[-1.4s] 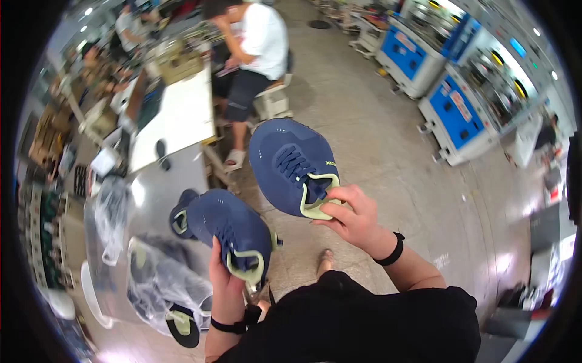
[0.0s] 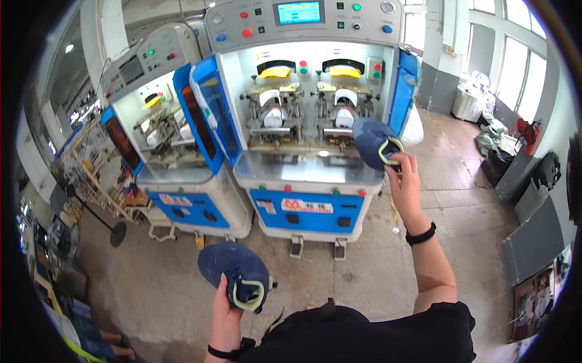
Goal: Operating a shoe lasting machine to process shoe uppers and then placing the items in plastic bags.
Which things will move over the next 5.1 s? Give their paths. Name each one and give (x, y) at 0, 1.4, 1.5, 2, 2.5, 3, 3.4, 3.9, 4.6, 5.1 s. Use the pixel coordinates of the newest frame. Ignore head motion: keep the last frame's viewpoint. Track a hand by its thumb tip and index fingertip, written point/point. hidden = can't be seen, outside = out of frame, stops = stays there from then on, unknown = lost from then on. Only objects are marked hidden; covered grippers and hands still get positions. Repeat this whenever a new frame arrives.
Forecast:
navy shoe upper with lime lining: (376, 144) (344, 66) (344, 66) (344, 66) (344, 66) (344, 66) (344, 66) (344, 66) (344, 66) hidden
navy shoe upper with lime lining: (236, 274) (258, 148) (260, 140) (252, 135) (265, 72) (276, 67) (276, 67) (276, 67) (276, 67) hidden
navy shoe upper with lime lining: hidden hidden hidden hidden (229, 142) (219, 161) (251, 154) (261, 164) (257, 157) hidden
left hand: (222, 274)/(236, 268) (251, 138)/(260, 141) (251, 131)/(262, 131) (237, 134)/(252, 130) (221, 153)/(233, 151) (211, 174)/(221, 171) (242, 160)/(249, 162) (257, 167)/(259, 171) (318, 250)/(322, 247) outside
right hand: (388, 167)/(393, 159) (373, 83)/(373, 80) (368, 79)/(369, 75) (270, 140)/(265, 128) (269, 76)/(271, 72) (285, 72)/(290, 65) (297, 84)/(298, 79) (342, 217)/(341, 216) (284, 357)/(285, 356) outside

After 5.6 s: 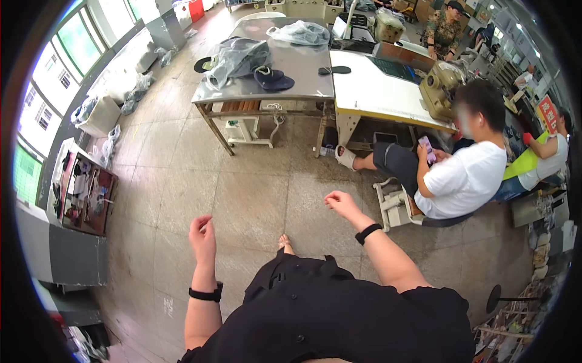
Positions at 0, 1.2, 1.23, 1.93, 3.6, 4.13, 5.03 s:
black shoe upper with lime lining: (206, 64) (203, 55) (204, 58) (222, 72) stops
clear plastic bag of shoe uppers: (236, 60) (236, 60) (236, 60) (248, 51) (249, 53) (253, 52) (254, 62)
left hand: (208, 222)/(209, 219) (189, 74)/(188, 73) (190, 72)/(188, 70) (230, 48)/(223, 37) (227, 35)/(227, 33) (234, 44)/(233, 33) (235, 60)/(235, 58)
right hand: (326, 199)/(324, 200) (212, 61)/(212, 64) (214, 63)/(215, 65) (245, 31)/(240, 24) (255, 23)/(254, 27) (258, 20)/(257, 17) (241, 57)/(242, 56)

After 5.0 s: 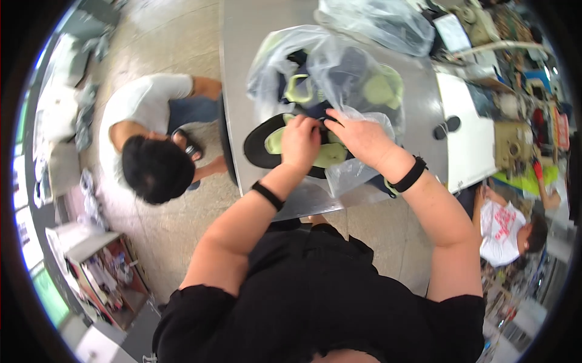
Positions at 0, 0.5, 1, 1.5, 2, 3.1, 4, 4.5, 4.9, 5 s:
navy shoe upper with lime lining: hidden (351, 131) (363, 131) (310, 190) (339, 235) (380, 195) (372, 249) (365, 335) (376, 349) (377, 350)
navy shoe upper with lime lining: (384, 184) (384, 184) (384, 184) (384, 184) (384, 184) (402, 156) (404, 276) (362, 362) outside outside
navy shoe upper with lime lining: hidden hidden hidden hidden hidden hidden (420, 280) (372, 360) outside outside
left hand: (316, 128)/(316, 124) (325, 124)/(335, 104) (330, 172)/(342, 143) (291, 216)/(296, 196) (322, 254)/(333, 245) (374, 183)/(370, 174) (369, 251)/(373, 254) (373, 343)/(368, 346) (383, 356)/(377, 359) (385, 356)/(379, 359)
right hand: (343, 134)/(339, 127) (362, 128)/(351, 119) (375, 177)/(365, 139) (351, 250)/(337, 202) (358, 268)/(357, 243) (402, 173)/(389, 168) (405, 287)/(406, 276) outside/(363, 357) outside outside

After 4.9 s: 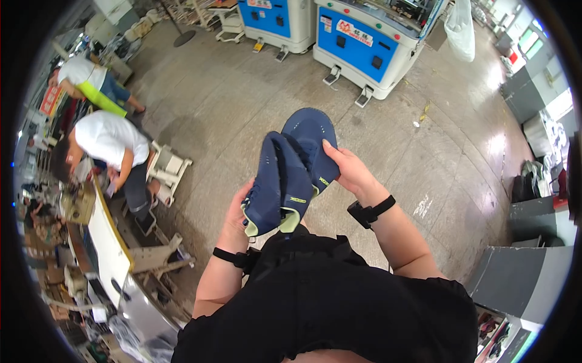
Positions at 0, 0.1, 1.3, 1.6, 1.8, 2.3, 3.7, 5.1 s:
navy shoe upper with lime lining: (264, 188) (272, 170) (326, 16) (320, 3) (327, 0) (325, 1) (332, 5) (332, 5)
navy shoe upper with lime lining: (294, 184) (302, 164) hidden hidden hidden hidden hidden hidden
navy shoe upper with lime lining: (312, 145) (311, 132) (352, 9) (365, 5) (377, 13) (381, 18) stops
left hand: (252, 182)/(267, 179) (259, 160)/(274, 159) (319, 4)/(327, 10) outside outside outside outside outside
right hand: (327, 142)/(315, 151) (324, 127)/(312, 137) (358, 10)/(368, 12) (367, 5)/(376, 9) (376, 14)/(387, 20) (385, 21)/(394, 29) outside outside

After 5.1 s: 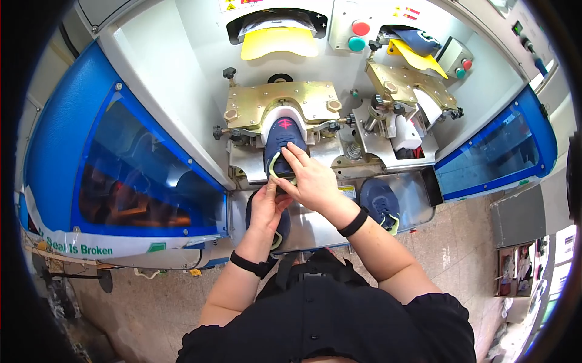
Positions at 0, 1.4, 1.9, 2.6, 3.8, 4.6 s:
navy shoe upper with lime lining: (417, 42) (417, 42) (417, 42) (419, 42) (411, 136) (409, 136)
navy shoe upper with lime lining: (268, 218) (310, 57) (280, 25) stops
left hand: (271, 178)/(281, 180) (271, 177)/(280, 183) (274, 179)/(282, 183) (284, 200)/(298, 210) (402, 155)/(404, 158) (400, 156)/(402, 167)
right hand: (280, 181)/(289, 150) (340, 78)/(351, 66) (333, 51)/(338, 42) (425, 50)/(431, 47) (415, 157)/(414, 145) (410, 154)/(409, 141)

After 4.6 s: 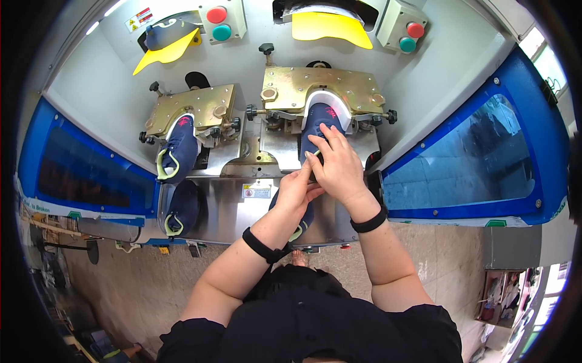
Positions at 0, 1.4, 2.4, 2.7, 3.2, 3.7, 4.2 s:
navy shoe upper with lime lining: (298, 221) (293, 209) (334, 9) stops
left hand: (306, 157)/(315, 170) (161, 221)/(159, 219) (174, 235)/(172, 234) (166, 242)/(164, 241) (186, 233)/(182, 229) (188, 232)/(181, 224) (180, 231)/(173, 224)
right hand: (312, 155)/(315, 137) (276, 244)/(285, 234) (346, 14)/(365, 2) (386, 63)/(387, 59) (252, 209)/(243, 209) (233, 221)/(230, 221) (192, 207)/(187, 194)

